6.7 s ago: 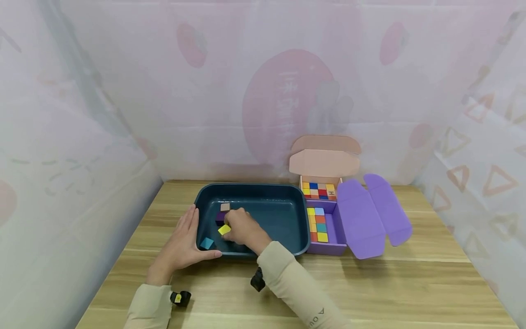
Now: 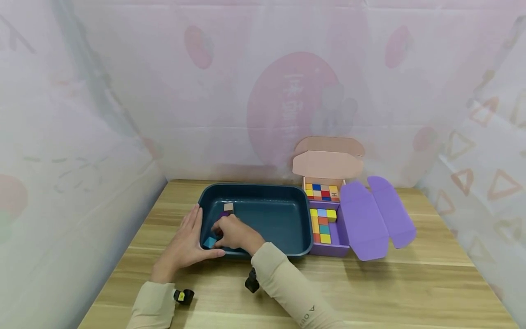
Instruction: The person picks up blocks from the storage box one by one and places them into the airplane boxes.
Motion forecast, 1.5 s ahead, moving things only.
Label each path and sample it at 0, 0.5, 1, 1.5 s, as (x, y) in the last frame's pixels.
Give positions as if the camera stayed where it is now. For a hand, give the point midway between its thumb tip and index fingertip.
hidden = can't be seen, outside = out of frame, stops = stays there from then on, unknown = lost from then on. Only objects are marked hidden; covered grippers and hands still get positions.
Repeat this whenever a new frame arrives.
teal block: hidden (210, 243) (229, 234) (256, 223)

